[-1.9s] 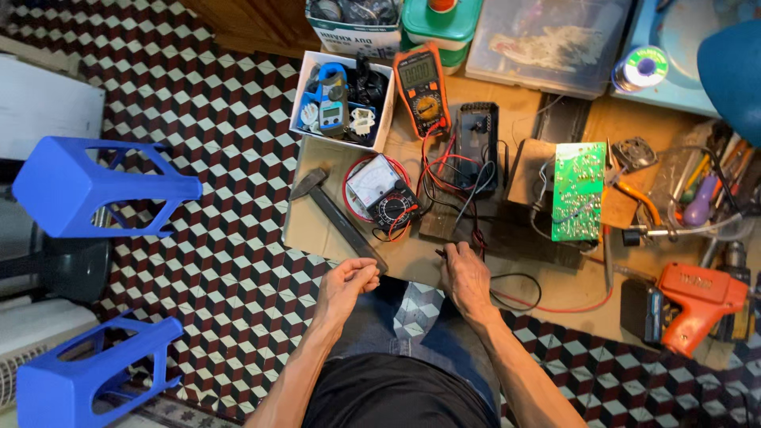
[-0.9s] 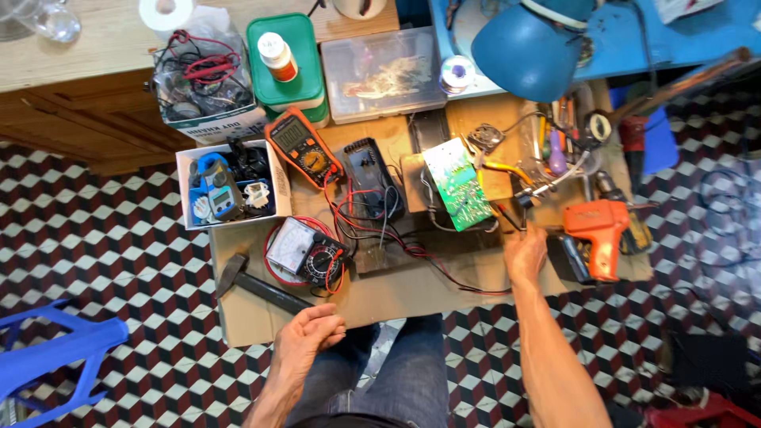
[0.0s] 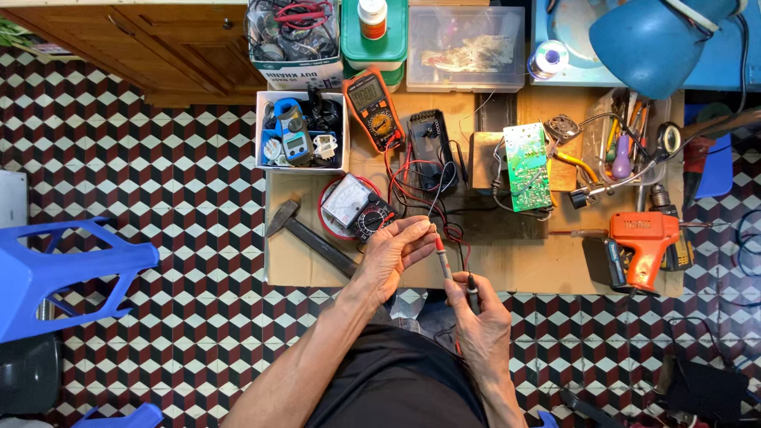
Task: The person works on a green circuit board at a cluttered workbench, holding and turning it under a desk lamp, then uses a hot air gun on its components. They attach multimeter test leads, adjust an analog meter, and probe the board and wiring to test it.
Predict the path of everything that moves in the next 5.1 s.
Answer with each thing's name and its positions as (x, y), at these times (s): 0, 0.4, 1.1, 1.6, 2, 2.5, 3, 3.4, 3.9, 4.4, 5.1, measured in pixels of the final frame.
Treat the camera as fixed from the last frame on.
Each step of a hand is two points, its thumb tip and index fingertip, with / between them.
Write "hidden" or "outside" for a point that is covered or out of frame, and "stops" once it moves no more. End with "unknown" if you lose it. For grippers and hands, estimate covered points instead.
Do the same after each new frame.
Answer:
red test probe: (444, 260) (423, 260) (421, 271) (416, 290) (411, 289) (404, 291) (401, 296) (406, 298) (420, 291) (423, 294) (414, 291)
black test probe: (472, 292) (453, 292) (447, 299) (435, 277) (428, 269) (423, 273) (421, 277) (424, 278) (431, 273) (431, 268) (423, 268)
left hand: (419, 224)/(424, 220) (402, 224)/(407, 218) (410, 242)/(409, 222) (418, 242)/(416, 217) (414, 241)/(411, 216) (406, 245)/(405, 223) (406, 251)/(405, 229) (406, 250)/(408, 234) (395, 237)/(403, 230) (394, 234)/(402, 228) (390, 236)/(396, 227)
right hand: (449, 286)/(451, 280) (430, 285)/(431, 281) (425, 293)/(426, 290) (436, 254)/(429, 235) (430, 249)/(421, 232) (424, 255)/(415, 236) (422, 260)/(415, 241) (427, 261)/(422, 243) (419, 269)/(417, 262) (423, 268)/(418, 263) (411, 267)/(408, 259)

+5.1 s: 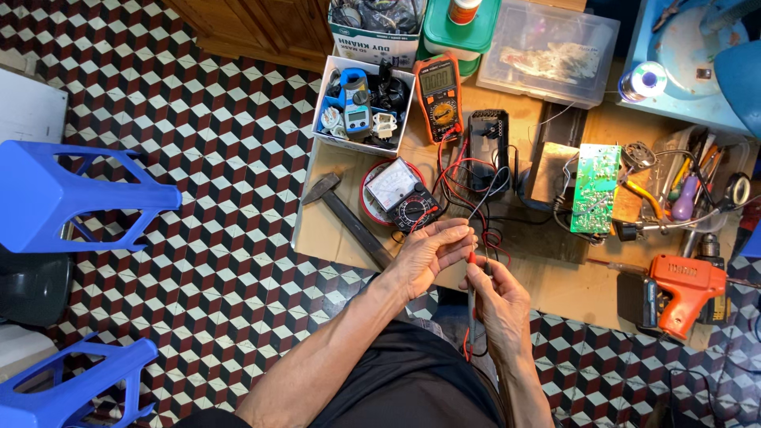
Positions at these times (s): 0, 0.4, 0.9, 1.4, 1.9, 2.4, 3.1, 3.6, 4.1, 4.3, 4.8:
red test probe: (472, 292) (472, 293) (471, 296) (470, 299) (465, 296) (457, 285) (451, 289) (450, 287) (368, 282) (363, 284) (400, 281)
black test probe: (487, 271) (488, 271) (488, 272) (488, 274) (483, 276) (481, 260) (472, 258) (469, 256) (444, 219) (426, 211) (433, 239)
left hand: (458, 232)/(463, 223) (462, 233)/(466, 226) (467, 237)/(471, 225) (468, 242)/(469, 227) (468, 248)/(466, 231) (465, 240)/(459, 220) (460, 243)/(454, 223) (454, 242)/(448, 223) (344, 245)/(338, 238) (340, 246)/(335, 240) (398, 238)/(394, 225)
right hand: (476, 268)/(470, 258) (475, 268)/(469, 260) (475, 270)/(469, 263) (475, 272)/(470, 265) (470, 272)/(467, 265) (484, 261)/(489, 238) (475, 259)/(479, 239) (474, 258)/(477, 239) (429, 219)/(427, 223) (413, 208)/(412, 215) (415, 235)/(418, 218)

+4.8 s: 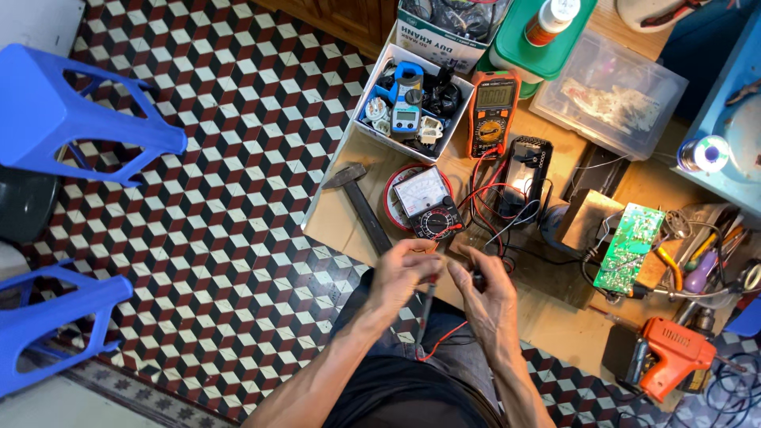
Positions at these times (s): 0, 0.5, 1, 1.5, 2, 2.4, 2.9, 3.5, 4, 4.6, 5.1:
red test probe: (427, 307) (532, 405) (554, 427) (506, 346) hidden hidden hidden hidden (434, 295) (425, 292) (419, 289)
black test probe: (476, 277) (561, 314) (590, 314) (543, 291) (517, 289) (513, 291) (495, 229) (476, 217) (504, 239) (513, 253) (511, 256)
left hand: (435, 264)/(430, 246) (532, 315)/(520, 283) (523, 316)/(527, 315) (492, 289)/(496, 276) (512, 295)/(509, 289) (514, 294)/(506, 289) (424, 227)/(408, 225) (415, 211)/(398, 209) (423, 230)/(417, 223) (457, 227)/(453, 223) (463, 233)/(461, 230)
right hand: (458, 269)/(462, 251) (542, 317)/(544, 304) (568, 301)/(563, 302) (525, 291)/(524, 287) (508, 293)/(517, 287) (503, 295)/(514, 293) (483, 232)/(485, 235) (459, 212)/(456, 216) (485, 236)/(484, 242) (499, 251)/(497, 260) (495, 255)/(494, 263)

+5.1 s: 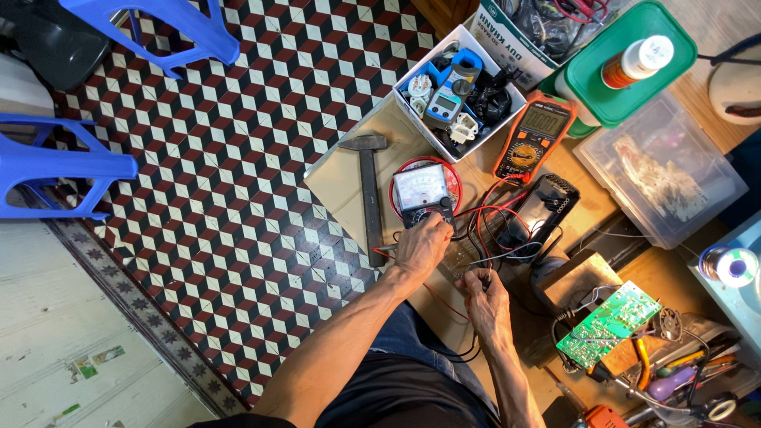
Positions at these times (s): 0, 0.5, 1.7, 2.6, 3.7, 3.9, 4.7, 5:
red test probe: (383, 252) (383, 252) (383, 252) hidden (388, 308) (400, 327) (410, 395) (393, 397)
black test probe: (485, 281) (484, 262) (465, 264) (458, 260) (477, 290) (487, 287) (447, 330) (432, 328)
left hand: (448, 239)/(448, 235) (397, 215)/(391, 205) (436, 242)/(427, 242) (397, 243)/(386, 229) (397, 290)/(402, 277) (405, 307)/(406, 286) (429, 332)/(438, 323) (421, 332)/(424, 328)
right hand: (470, 273)/(466, 281) (470, 254)/(469, 260) (452, 252)/(448, 247) (443, 251)/(440, 251) (460, 280)/(457, 285) (468, 270)/(465, 274) (438, 333)/(447, 311) (425, 330)/(431, 310)

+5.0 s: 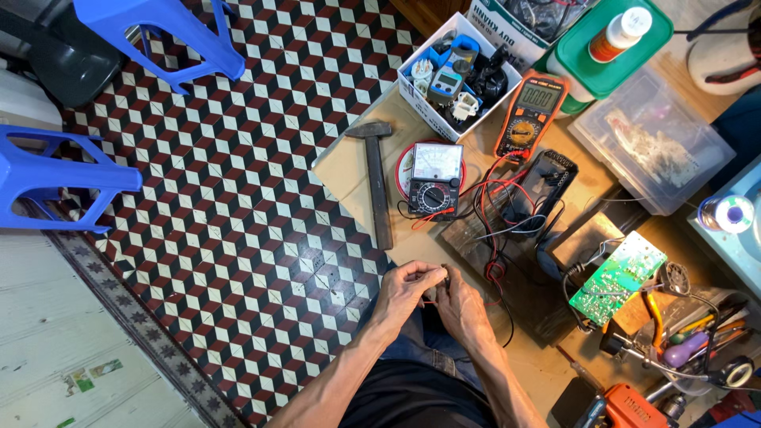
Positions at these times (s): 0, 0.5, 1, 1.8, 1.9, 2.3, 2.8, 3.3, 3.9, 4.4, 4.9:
red test probe: (423, 297) (388, 269) (370, 219) (352, 174) (351, 176) (349, 187) (342, 188) (347, 186) hidden hidden (366, 163)
black test probe: (447, 283) (369, 258) (348, 205) (330, 166) (329, 166) (331, 174) (327, 173) (337, 171) hidden hidden (360, 144)
analog multimeter: (435, 180) (435, 180) (435, 168) (432, 155) (430, 155) (431, 155) (429, 153) (439, 150) (449, 135) (450, 128) (435, 129)
left hand: (439, 274)/(441, 274) (372, 233)/(376, 237) (362, 168)/(367, 176) (361, 136)/(366, 147) (361, 136)/(366, 147) (361, 147)/(365, 158) (354, 146)/(358, 157) (365, 146)/(368, 156) (439, 129)/(437, 129) (438, 129)/(437, 127) (379, 126)/(381, 136)
right hand: (440, 284)/(445, 266) (415, 257)/(419, 242) (425, 180)/(417, 185) (429, 159)/(413, 167) (430, 160)/(413, 168) (429, 166)/(416, 172) (433, 164)/(421, 165) (437, 161)/(431, 161) (445, 157)/(435, 154) (448, 156)/(437, 152) (454, 186)/(454, 187)

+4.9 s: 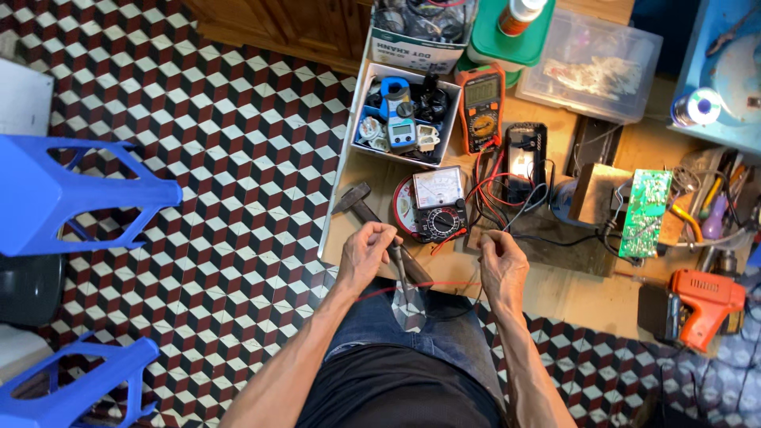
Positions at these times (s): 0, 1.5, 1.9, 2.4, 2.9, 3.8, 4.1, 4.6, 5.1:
red test probe: (401, 269) (417, 247) (420, 246) hidden hidden (406, 266) (406, 272) (421, 307) (424, 313)
analog multimeter: (440, 203) (438, 210) (439, 208) (422, 214) (420, 213) (418, 218) (416, 222) (413, 218) (408, 218)
left hand: (392, 231)/(395, 234) (438, 234)/(415, 239) (439, 230)/(417, 238) (431, 239)/(412, 250) (428, 237)/(416, 252) (418, 249)/(417, 253) (418, 248)/(418, 253) (406, 264)/(408, 257) (405, 269)/(401, 255)
right hand: (484, 238)/(481, 236) (472, 257)/(465, 236) (466, 247)/(466, 230) (458, 247)/(455, 234) (455, 243)/(452, 232) (461, 245)/(442, 236) (454, 242)/(450, 232) (422, 257)/(417, 254) (429, 262)/(412, 262)

